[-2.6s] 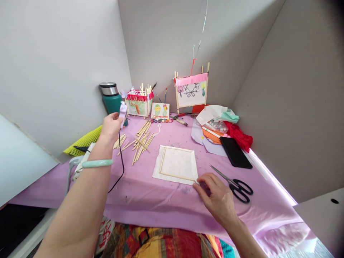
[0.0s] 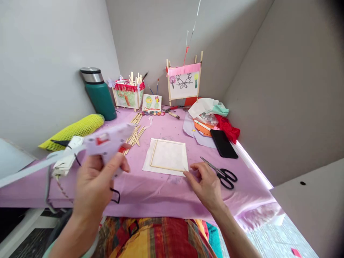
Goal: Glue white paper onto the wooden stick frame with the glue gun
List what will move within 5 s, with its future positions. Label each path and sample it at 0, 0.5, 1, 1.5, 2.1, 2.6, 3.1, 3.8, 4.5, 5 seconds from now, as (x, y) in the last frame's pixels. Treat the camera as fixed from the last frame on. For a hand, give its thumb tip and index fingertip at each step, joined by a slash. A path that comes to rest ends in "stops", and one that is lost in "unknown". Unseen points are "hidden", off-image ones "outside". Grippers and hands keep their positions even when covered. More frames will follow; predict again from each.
lilac hot glue gun: (107, 143) (173, 169) (174, 171) (174, 171) (170, 170) (134, 150) (116, 144) (113, 140) (114, 147) (114, 147)
left hand: (125, 155)/(124, 150) (178, 178)/(174, 179) (176, 179)/(173, 184) (177, 180)/(172, 185) (173, 179)/(169, 181) (143, 157)/(143, 156) (124, 149)/(118, 150) (116, 149)/(108, 137) (153, 163)/(157, 161) (156, 166)/(159, 167)

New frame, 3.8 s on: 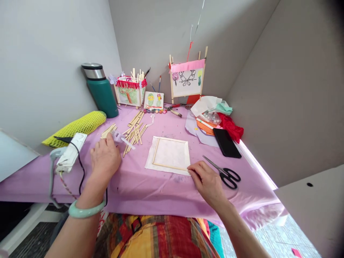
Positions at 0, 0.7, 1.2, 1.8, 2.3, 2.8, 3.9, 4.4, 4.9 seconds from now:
lilac hot glue gun: (115, 137) (115, 144) (115, 144) (115, 144) (115, 144) (115, 144) (162, 162) (169, 157) (83, 138)
thin wooden stick: hidden hidden hidden hidden hidden hidden (159, 202) (159, 202) (151, 208)
left hand: (118, 146)/(110, 134) (156, 160)/(159, 159) (158, 164)/(161, 165) (161, 168)/(164, 168) (145, 166)/(149, 164) (145, 161)/(148, 158) (160, 163)/(161, 164) (169, 158)/(169, 163) (74, 142)/(88, 144)
right hand: (191, 170)/(188, 171) (191, 170)/(188, 171) (192, 169)/(188, 170) (192, 170)/(188, 170) (193, 176)/(189, 174) (193, 175)/(191, 173) (202, 169)/(198, 169) (201, 175)/(197, 175) (166, 204)/(160, 208)

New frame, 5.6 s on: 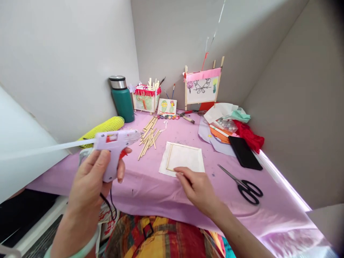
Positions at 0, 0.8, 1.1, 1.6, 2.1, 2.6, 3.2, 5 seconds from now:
lilac hot glue gun: (114, 145) (192, 171) (194, 171) (191, 171) (185, 171) (178, 170) (166, 169) hidden
left hand: (113, 150)/(122, 149) (196, 175)/(191, 180) (198, 176)/(192, 183) (195, 176)/(190, 183) (189, 175)/(184, 183) (182, 174)/(176, 184) (170, 173)/(164, 181) unknown
right hand: (180, 175)/(174, 171) (223, 174)/(217, 177) stops

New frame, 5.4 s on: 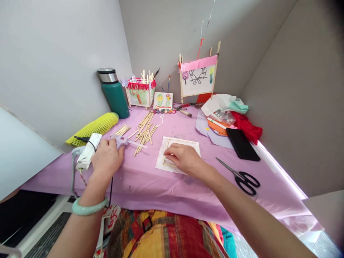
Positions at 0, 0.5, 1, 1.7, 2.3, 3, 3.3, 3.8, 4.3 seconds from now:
left hand: (123, 146)/(115, 142) (161, 164)/(162, 164) (159, 157)/(165, 156) (163, 159)/(168, 161) (163, 158)/(167, 160) (173, 172)/(172, 174) (173, 167)/(172, 170) stops
right hand: (169, 156)/(165, 158) (164, 158)/(163, 159) (173, 164)/(172, 163) (171, 164)/(169, 163) (208, 133)/(198, 137) (204, 177)/(201, 177) (202, 177)/(202, 176) (204, 177)/(204, 174) (205, 173)/(202, 173)

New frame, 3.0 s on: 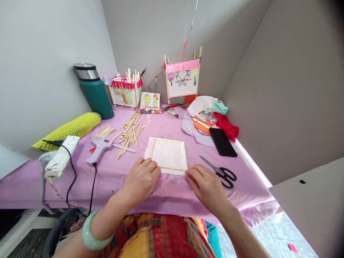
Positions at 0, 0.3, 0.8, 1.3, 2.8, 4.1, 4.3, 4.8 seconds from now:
left hand: (158, 172)/(158, 175) (158, 168)/(158, 170) (157, 166)/(157, 169) (157, 166)/(158, 168) (166, 161)/(165, 165) (146, 163)/(148, 164) (144, 164)/(148, 162) (147, 162)/(151, 156)
right hand: (188, 175)/(186, 176) (186, 175)/(186, 174) (188, 176)/(188, 172) (189, 171)/(186, 172) (186, 161)/(187, 162) (155, 165)/(155, 163) (157, 167)/(155, 164) (159, 162)/(156, 164)

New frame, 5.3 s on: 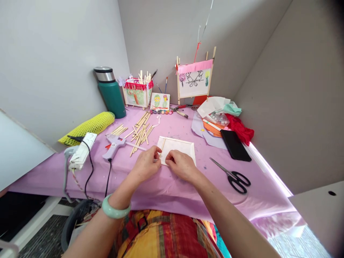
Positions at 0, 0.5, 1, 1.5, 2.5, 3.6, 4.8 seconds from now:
left hand: (157, 160)/(161, 154) (158, 159)/(162, 151) (163, 165)/(170, 163) (173, 175)/(178, 166) (176, 175)/(180, 164) (179, 164)/(176, 166) (183, 164)/(184, 161)
right hand: (169, 160)/(168, 161) (170, 160)/(169, 161) (178, 154)/(171, 153) (186, 176)/(178, 165) (199, 179)/(193, 168) (191, 165)/(191, 169) (189, 166)/(188, 169)

